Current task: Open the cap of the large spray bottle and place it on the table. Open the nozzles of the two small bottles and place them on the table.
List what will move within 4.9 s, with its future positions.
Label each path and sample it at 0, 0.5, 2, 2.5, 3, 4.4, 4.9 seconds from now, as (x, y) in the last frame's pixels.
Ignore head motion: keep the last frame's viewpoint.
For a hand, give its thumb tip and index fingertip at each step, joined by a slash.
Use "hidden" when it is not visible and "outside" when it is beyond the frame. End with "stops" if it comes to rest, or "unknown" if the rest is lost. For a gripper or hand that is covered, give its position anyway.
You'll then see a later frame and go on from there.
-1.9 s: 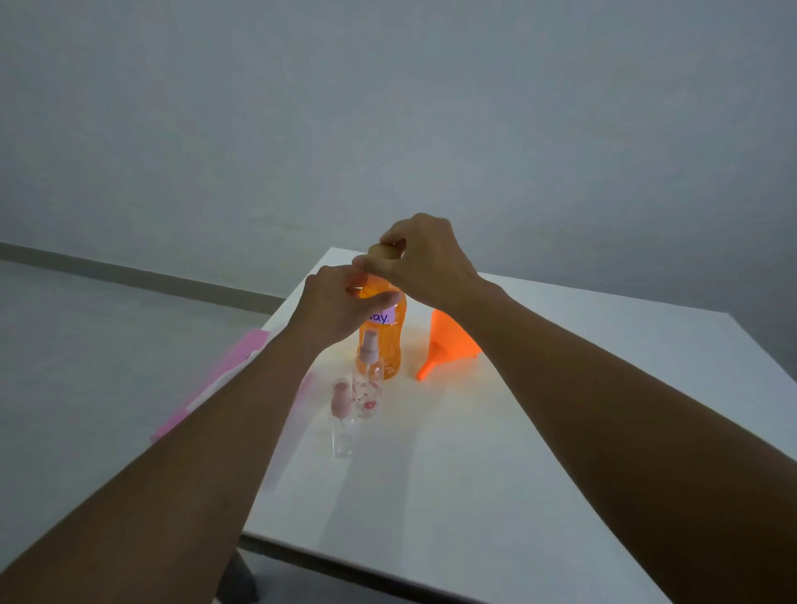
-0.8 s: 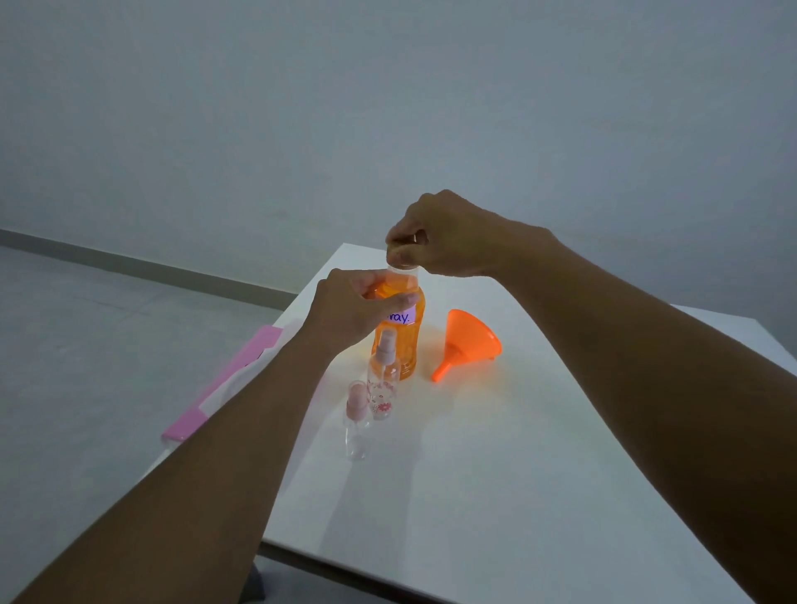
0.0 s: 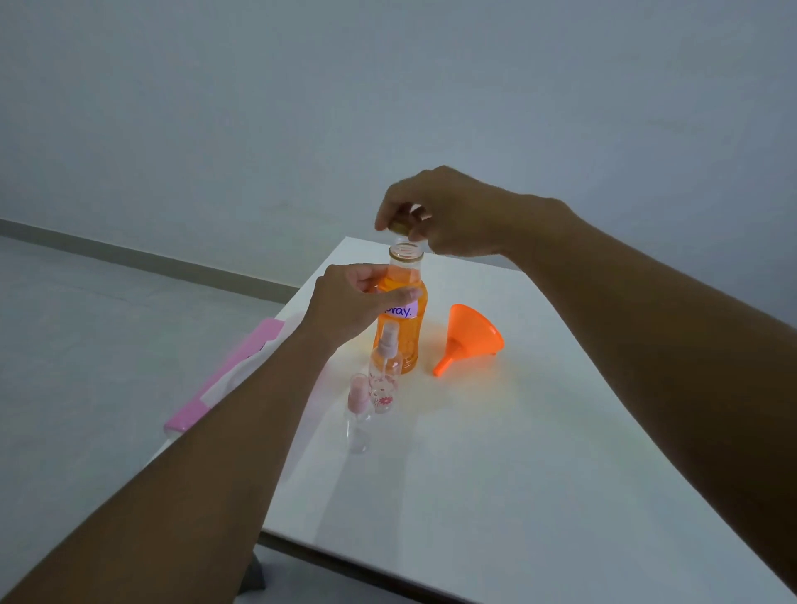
gold bottle cap: (402, 224) hidden hidden (453, 393) stops
small bottle with red pattern: (384, 385) (384, 385) (384, 385) (431, 353) (528, 374) (531, 423) (532, 420)
pale pink spray nozzle: (389, 340) (389, 340) (389, 340) (453, 305) (563, 326) (579, 387) (579, 374)
left hand: (416, 285)/(402, 271) (419, 283)/(400, 263) (332, 382)/(341, 362) (407, 349)/(395, 298) (552, 384)/(534, 360) (563, 429)/(547, 400) (566, 423)/(546, 388)
right hand: (426, 230)/(386, 226) (447, 376)/(463, 369) (393, 337)/(406, 322) (445, 315)/(451, 321) (567, 340)/(563, 344) (582, 403)/(586, 366) (583, 388)/(587, 355)

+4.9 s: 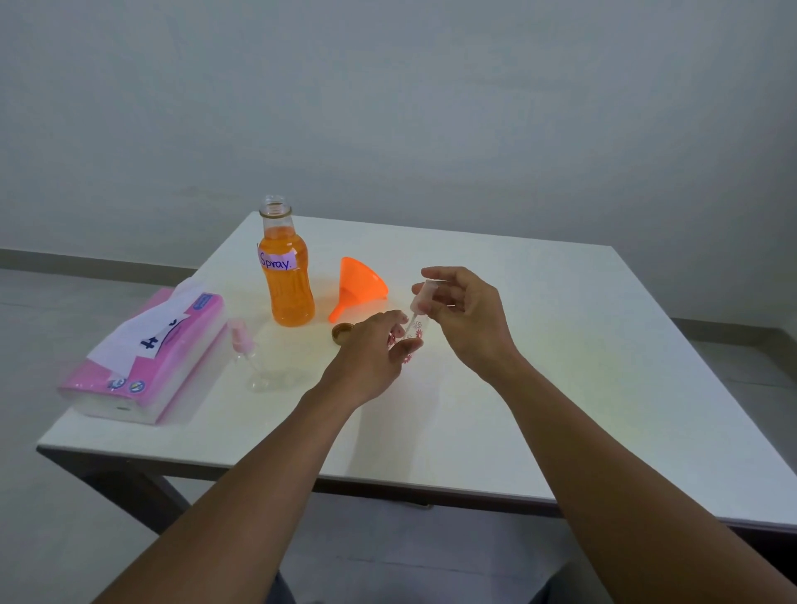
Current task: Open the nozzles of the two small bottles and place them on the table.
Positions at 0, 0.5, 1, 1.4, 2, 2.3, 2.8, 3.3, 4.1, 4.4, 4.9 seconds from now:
small bottle with red pattern: (406, 344) (410, 345) (421, 344) (429, 341) (443, 344) (459, 342) (540, 336) (552, 344) stops
pale pink spray nozzle: (425, 296) (425, 296) (434, 300) (444, 292) (466, 284) (561, 223) (579, 339) (564, 352) stops
left hand: (419, 337)/(408, 314) (422, 336)/(411, 317) (429, 338)/(423, 317) (437, 336)/(434, 317) (451, 343)/(446, 328) (462, 347)/(454, 331) (544, 345)/(527, 324) (554, 372)/(535, 337) (487, 394)/(481, 363) (363, 392)/(355, 388) (274, 361)/(228, 348)
right hand: (424, 306)/(425, 279) (425, 308)/(419, 278) (431, 312)/(426, 277) (438, 308)/(445, 274) (468, 291)/(472, 258) (554, 230)/(567, 202) (569, 341)/(577, 327) (560, 351)/(568, 335) (610, 362)/(608, 348) (507, 394)/(495, 392) (247, 344)/(269, 314)

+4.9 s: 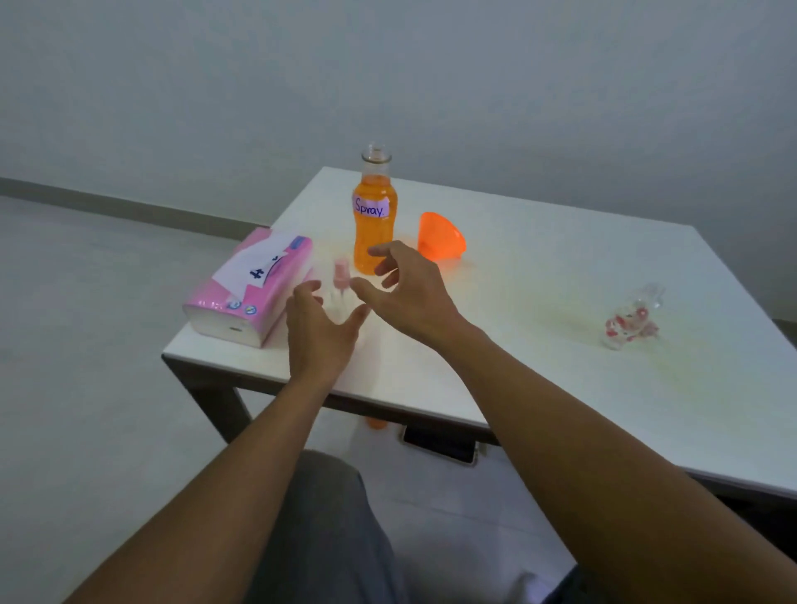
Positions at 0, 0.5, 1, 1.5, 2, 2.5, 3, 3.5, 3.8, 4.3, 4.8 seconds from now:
small plain clear bottle: (342, 306) (389, 306) (488, 319) (512, 317) (519, 318) (529, 314) (521, 315) (516, 305) (513, 299) stops
pink spray nozzle: (341, 274) (400, 275) (516, 289) (547, 289) (556, 289) (561, 284) (557, 283) (617, 216) (554, 300) (547, 307) (553, 310)
left hand: (366, 301)/(323, 286) (423, 302)/(406, 288) (522, 330)/(501, 312) (545, 333)/(516, 306) (548, 325)/(527, 309) (547, 320)/(537, 305) (533, 320)/(529, 310) (518, 311)/(507, 297) (519, 310)/(505, 290) (518, 321)/(503, 292) (493, 330)/(479, 293)
right hand: (352, 279)/(368, 255) (392, 280)/(406, 273) (517, 301)/(514, 271) (534, 304)/(539, 260) (536, 306)/(551, 259) (556, 288)/(557, 261) (541, 292)/(546, 268) (607, 226)/(620, 197) (550, 299)/(557, 284) (539, 314)/(551, 294) (582, 285)/(565, 262)

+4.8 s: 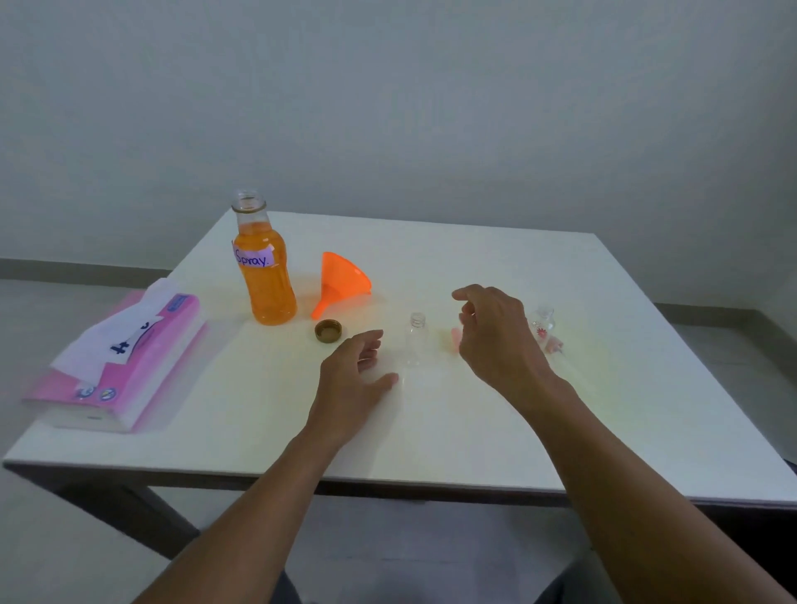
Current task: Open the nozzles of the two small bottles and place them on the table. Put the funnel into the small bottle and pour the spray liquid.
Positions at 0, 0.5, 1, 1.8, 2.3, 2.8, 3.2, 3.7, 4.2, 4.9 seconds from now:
orange funnel: (341, 280) (341, 280) (337, 272) (433, 248) (431, 263) (422, 284) stops
left hand: (397, 371)/(380, 333) (277, 357)/(273, 346) (278, 358)/(270, 338) (415, 353)/(380, 318) (423, 345)/(406, 329) (423, 346)/(407, 329) (419, 348)/(407, 331) (422, 353)/(404, 328) (283, 294)/(237, 262) (288, 273)/(249, 251)
right hand: (474, 315)/(456, 293) (330, 276)/(368, 254) (313, 272)/(360, 274) (408, 286)/(459, 215) (410, 302)/(454, 231) (404, 323)/(448, 249) (406, 314)/(449, 248) (407, 319)/(453, 254) stops

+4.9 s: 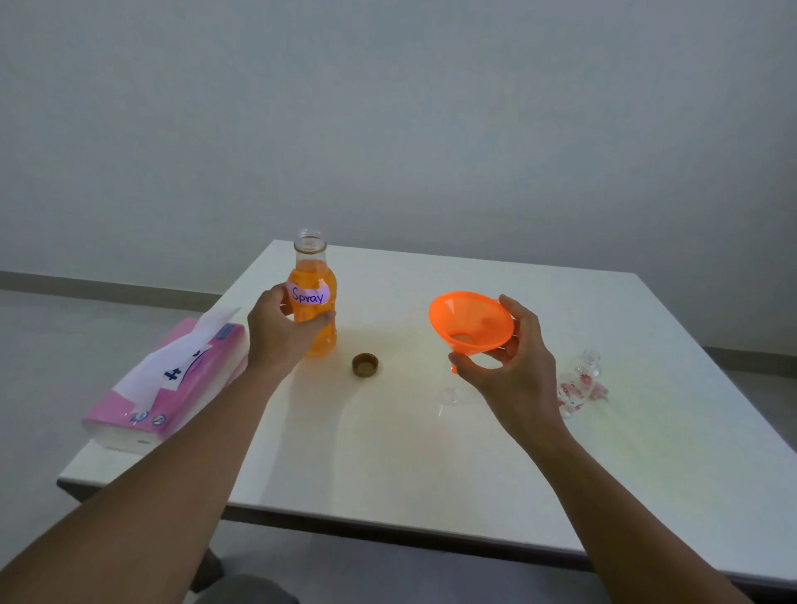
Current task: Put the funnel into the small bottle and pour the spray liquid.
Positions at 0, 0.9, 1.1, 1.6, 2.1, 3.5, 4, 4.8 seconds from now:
large orange bottle labeled Spray: (311, 295) (382, 313) (380, 315) (381, 308) (386, 294) stops
left hand: (333, 308)/(298, 285) (389, 349)/(374, 293) (383, 350)/(372, 294) (372, 335)/(375, 282) (369, 317)/(381, 268) (368, 314)/(384, 265) stops

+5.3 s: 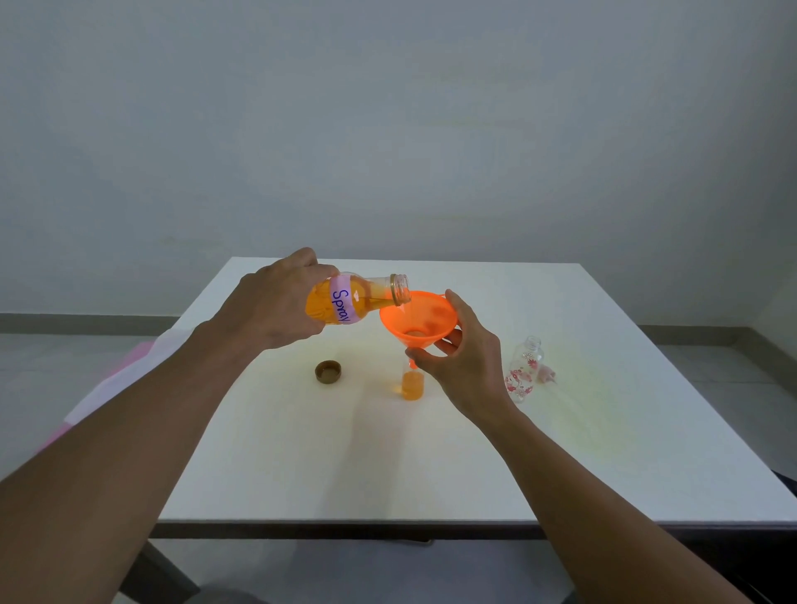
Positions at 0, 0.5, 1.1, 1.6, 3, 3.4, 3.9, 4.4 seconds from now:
large orange bottle labeled Spray: (341, 298) (341, 296) (342, 299) (341, 298) (295, 316) (262, 317) stops
left hand: (322, 318)/(335, 271) (322, 318)/(334, 268) (324, 318)/(335, 268) (322, 317)/(335, 269) (312, 336)/(276, 301) (284, 329)/(242, 306) (297, 344)/(236, 317) (288, 335)/(234, 314)

